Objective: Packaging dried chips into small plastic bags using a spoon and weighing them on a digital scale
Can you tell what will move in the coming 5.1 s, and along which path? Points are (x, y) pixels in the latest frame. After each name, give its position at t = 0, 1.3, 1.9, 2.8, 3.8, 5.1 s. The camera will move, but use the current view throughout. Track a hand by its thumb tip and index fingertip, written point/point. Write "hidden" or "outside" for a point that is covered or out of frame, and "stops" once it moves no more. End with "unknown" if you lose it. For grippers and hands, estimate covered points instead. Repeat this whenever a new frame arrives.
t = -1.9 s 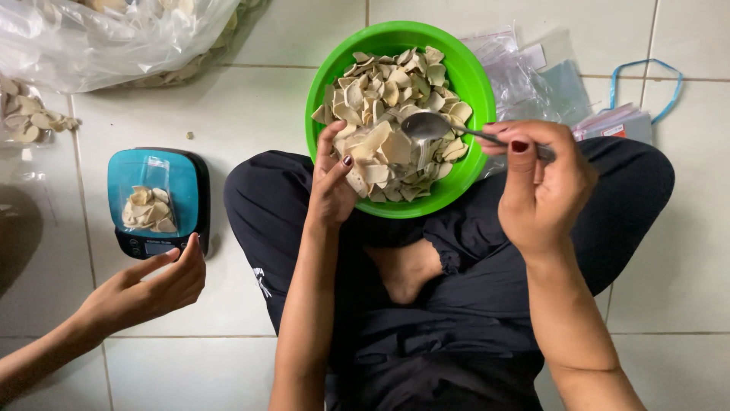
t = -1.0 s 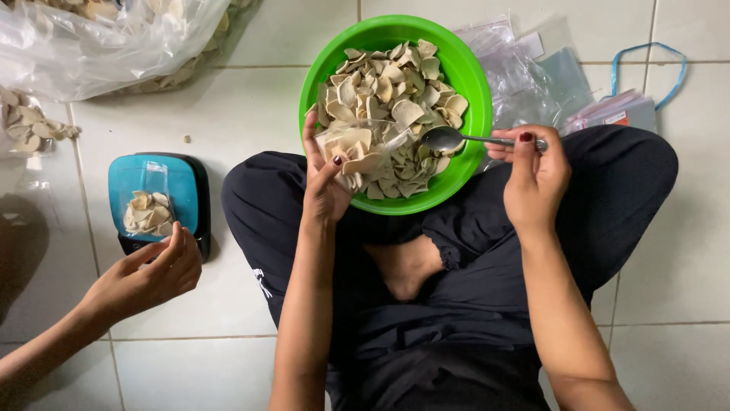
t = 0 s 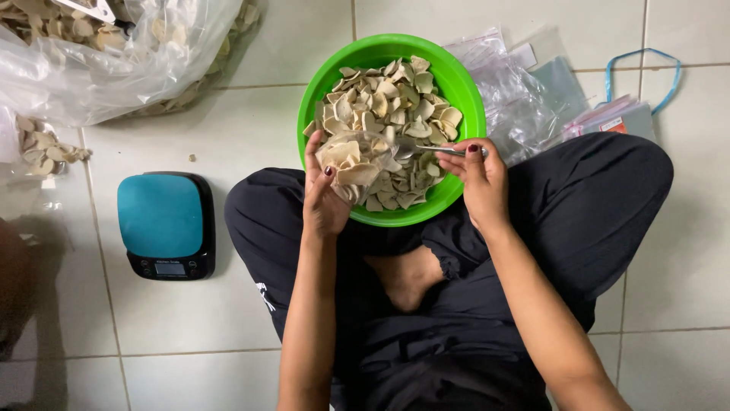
metal spoon: (436, 150) (439, 177) (435, 177) (479, 138) (421, 168) (427, 185)
small clear plastic bag of chips: (354, 161) (355, 157) (356, 157) (358, 163) (357, 166) (367, 174)
left hand: (327, 168)/(315, 132) (329, 167)/(315, 132) (330, 166)/(316, 131) (352, 176)/(320, 132) (346, 174)/(317, 131) (344, 178)/(312, 131)
right hand: (478, 146)/(462, 149) (475, 154)/(463, 161) (457, 160)/(445, 168) (544, 116)/(525, 125) (469, 174)/(454, 175) (392, 211)/(420, 178)

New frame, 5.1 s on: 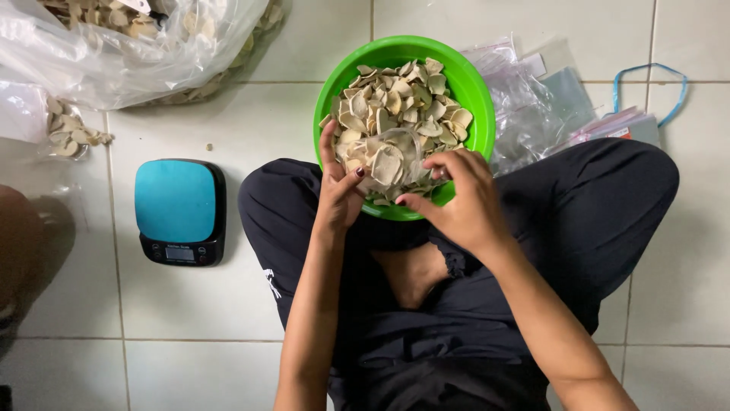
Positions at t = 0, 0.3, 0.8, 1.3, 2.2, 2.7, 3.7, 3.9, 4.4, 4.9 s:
metal spoon: (438, 171) (444, 169) (455, 166) (465, 163) (488, 168) (482, 166) stops
small clear plastic bag of chips: (380, 162) (376, 164) (321, 176) (201, 203) (399, 163) stops
left hand: (357, 167)/(327, 122) (341, 169)/(349, 135) (298, 166)/(306, 160) (163, 204)/(171, 200) (368, 152)/(374, 150) (374, 153)/(378, 152) (374, 153)/(380, 150) (374, 153)/(379, 150) (374, 153)/(379, 151) (368, 154)/(374, 151)
right hand: (402, 195)/(431, 165) (402, 184)/(407, 182) (341, 196)/(345, 194) (480, 130)/(462, 135) (549, 129)/(514, 133) (536, 130)/(503, 135) stops

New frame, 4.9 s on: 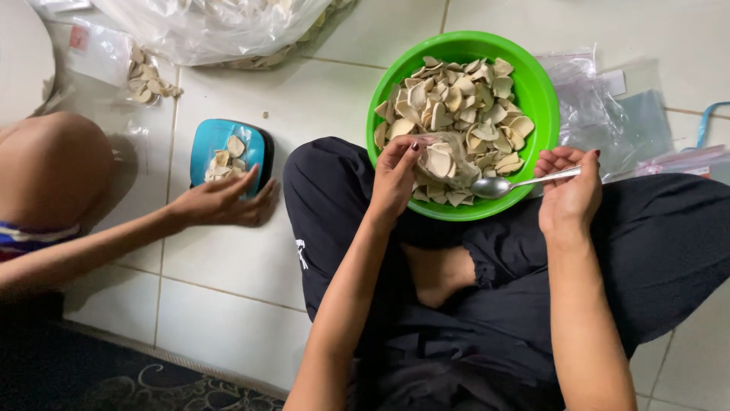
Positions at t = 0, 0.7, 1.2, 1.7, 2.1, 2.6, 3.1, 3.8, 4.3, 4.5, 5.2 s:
metal spoon: (527, 182) (532, 182) (534, 180) (537, 182) (535, 183) (535, 183) (536, 184) (535, 185) (557, 169) (575, 147) (499, 154)
small clear plastic bag of chips: (443, 160) (256, 149) (220, 161) (224, 159) (221, 161) (221, 161) (224, 156) (241, 136) (392, 116) (420, 141) (423, 152)
left hand: (416, 147)/(422, 145) (225, 151)/(231, 147) (190, 148)/(197, 150) (195, 150)/(195, 139) (172, 154)/(172, 147) (180, 149)/(181, 143) (216, 152)/(205, 149) (214, 155)/(216, 151) (383, 144)/(369, 98) (410, 157)/(394, 109) (422, 160)/(401, 109)
right hand: (596, 153)/(559, 151) (602, 152)/(564, 151) (600, 149)/(566, 149) (583, 153)/(568, 149) (582, 154)/(566, 150) (585, 154)/(567, 150) (608, 153)/(568, 151) (605, 153)/(567, 151) (617, 157)/(584, 161) (662, 167)/(620, 162) (576, 174)/(542, 171)

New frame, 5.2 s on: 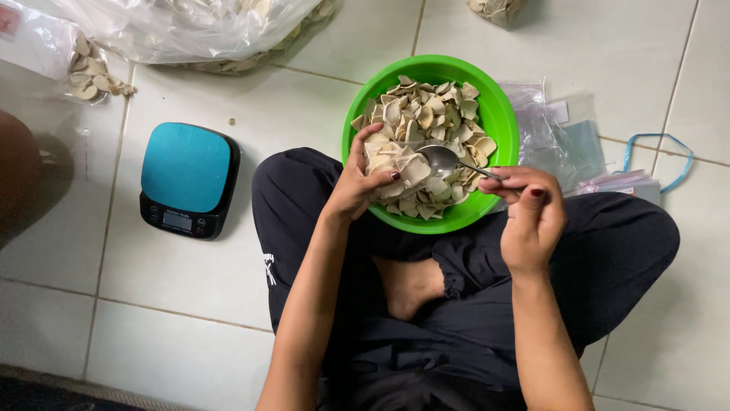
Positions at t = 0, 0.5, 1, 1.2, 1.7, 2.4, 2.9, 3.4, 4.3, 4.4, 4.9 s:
metal spoon: (473, 169) (492, 173) (484, 183) (517, 177) (509, 173) (512, 175) (510, 173) (506, 171) (506, 176) (510, 175) (503, 174)
small clear plastic bag of chips: (397, 166) (396, 163) (397, 168) (396, 167) (368, 164) (173, 166) (172, 163) (167, 167) (173, 168) (176, 166) (168, 155)
left hand: (397, 173)/(376, 122) (396, 172)/(375, 123) (398, 172)/(374, 121) (390, 172)/(381, 132) (346, 150)/(357, 152) (151, 171)/(156, 162) (160, 163)/(144, 155) (78, 174)/(72, 164) (162, 163)/(155, 159) (162, 164)/(162, 163) (143, 174)/(143, 171)
right hand: (543, 189)/(511, 186) (572, 183)/(538, 182) (554, 177)/(523, 184) (595, 186)/(564, 185) (558, 183)/(540, 180) (543, 189)/(535, 179) (535, 195)/(531, 177) (536, 186)/(527, 173) (553, 181)/(537, 179) (553, 177)/(539, 178) (547, 177)/(530, 178)

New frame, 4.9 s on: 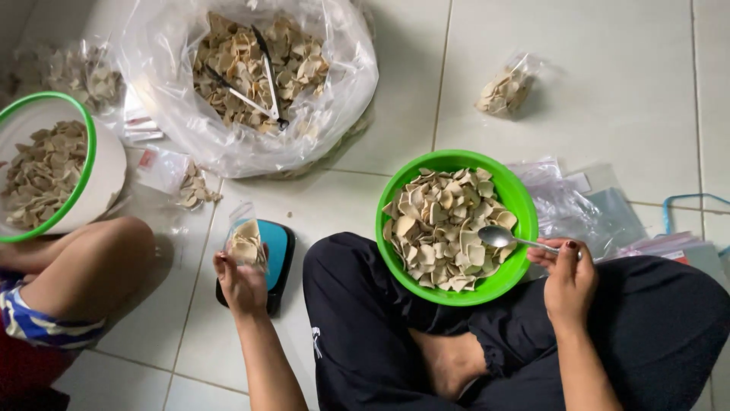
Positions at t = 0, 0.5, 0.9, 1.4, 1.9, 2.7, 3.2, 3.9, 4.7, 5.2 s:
metal spoon: (527, 242) (530, 246) (528, 247) (523, 242) (498, 240) (502, 241) (488, 243) (480, 252) (476, 249) (478, 257)
small clear plastic bag of chips: (245, 242) (348, 223) (405, 238) (410, 232) (413, 232) (412, 233) (409, 233) (410, 229) (405, 223) (406, 222)
left hand: (226, 258)/(226, 255) (329, 228)/(327, 196) (395, 238)/(400, 222) (397, 236)/(398, 216) (392, 237)/(396, 209) (390, 234)/(395, 210) (390, 232)/(394, 212) (392, 231)/(395, 211) (372, 229)/(389, 207) (373, 231)/(389, 207)
right hand: (569, 243)/(554, 244) (575, 247)/(553, 248) (576, 249)/(552, 251) (577, 249)/(551, 247) (542, 252)/(520, 246) (546, 251)/(525, 242) (533, 251)/(509, 246) (525, 250)/(503, 249) (520, 250)/(499, 246) (516, 252)/(496, 254)

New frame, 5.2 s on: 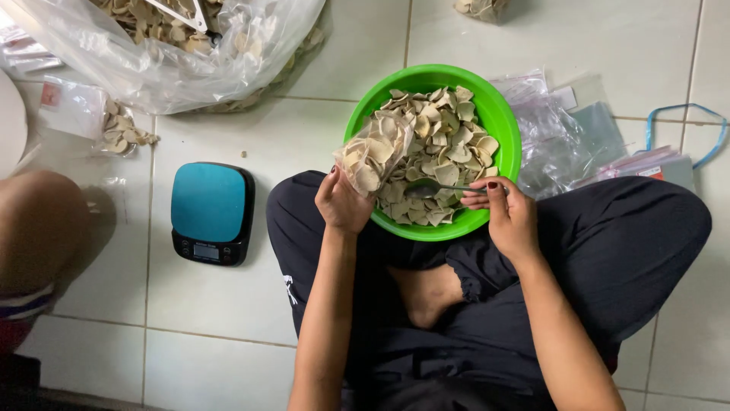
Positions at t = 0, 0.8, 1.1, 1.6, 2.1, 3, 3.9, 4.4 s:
metal spoon: (454, 188) (435, 189) (418, 200) (463, 186) (463, 211) (469, 202) stops
right hand: (495, 181)/(473, 184) (467, 200)/(451, 198) (440, 202)/(429, 204) (491, 195)/(477, 194) (476, 217)/(469, 212) (508, 200)/(487, 203) stops

